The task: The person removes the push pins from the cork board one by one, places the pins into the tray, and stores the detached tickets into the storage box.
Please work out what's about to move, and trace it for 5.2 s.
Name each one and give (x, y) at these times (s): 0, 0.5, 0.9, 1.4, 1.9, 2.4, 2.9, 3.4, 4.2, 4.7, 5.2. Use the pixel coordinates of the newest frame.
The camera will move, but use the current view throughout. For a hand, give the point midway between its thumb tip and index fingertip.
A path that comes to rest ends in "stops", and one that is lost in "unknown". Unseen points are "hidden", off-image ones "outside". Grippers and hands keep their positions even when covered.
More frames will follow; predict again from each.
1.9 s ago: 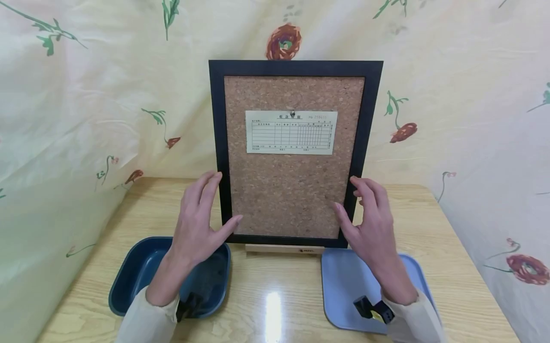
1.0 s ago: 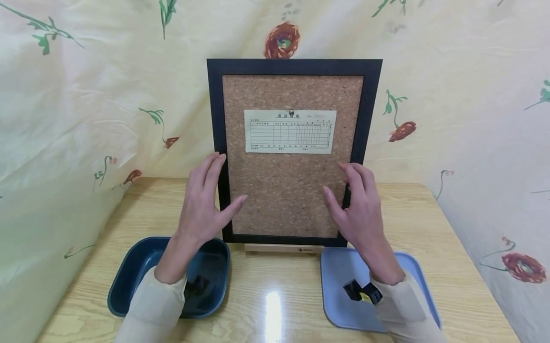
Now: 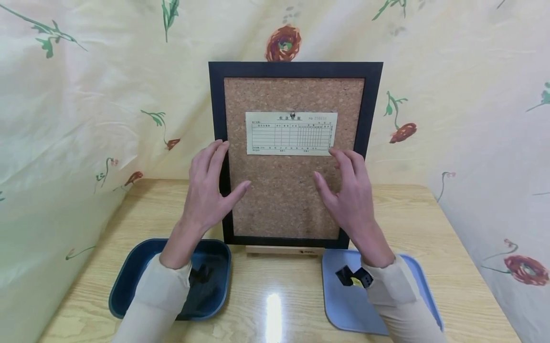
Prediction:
left hand: (248, 162) (251, 158) (253, 153) (255, 145) (255, 139) (257, 137) (259, 135) stops
right hand: (331, 161) (323, 156) (320, 152) (318, 143) (314, 136) (312, 129) (310, 126) (309, 123) (305, 121) stops

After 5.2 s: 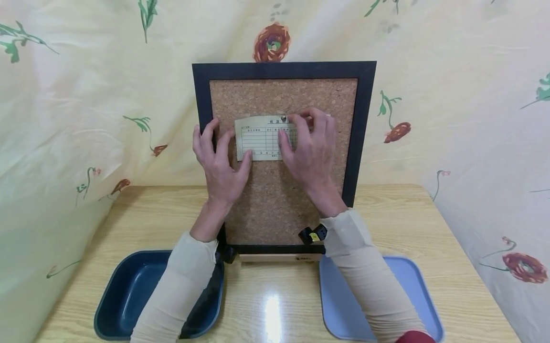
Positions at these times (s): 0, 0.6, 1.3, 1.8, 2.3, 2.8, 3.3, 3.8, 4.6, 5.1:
pale paper ticket with printed table: (274, 138) (274, 138) (274, 138) (274, 139) (275, 140) (276, 140) (277, 141) (278, 145) (275, 149) (268, 155)
left hand: (251, 140) (250, 143) (250, 142) (249, 143) (248, 145) (247, 146) (249, 146) (247, 146) (239, 150) (232, 157)
right hand: (295, 122) (294, 120) (292, 117) (292, 119) (293, 123) (295, 125) (296, 128) (297, 136) (310, 149) (321, 166)

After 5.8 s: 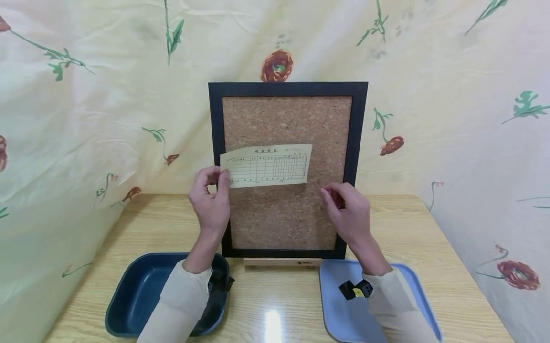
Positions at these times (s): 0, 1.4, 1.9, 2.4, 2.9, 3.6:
pale paper ticket with printed table: (266, 166) (250, 193) (237, 207) (222, 222) (211, 236) (194, 254)
left hand: (234, 170) (218, 197) (206, 213) (191, 228) (180, 243) (163, 261)
right hand: (332, 191) (357, 226) (362, 235) (369, 244) (375, 253) (384, 266)

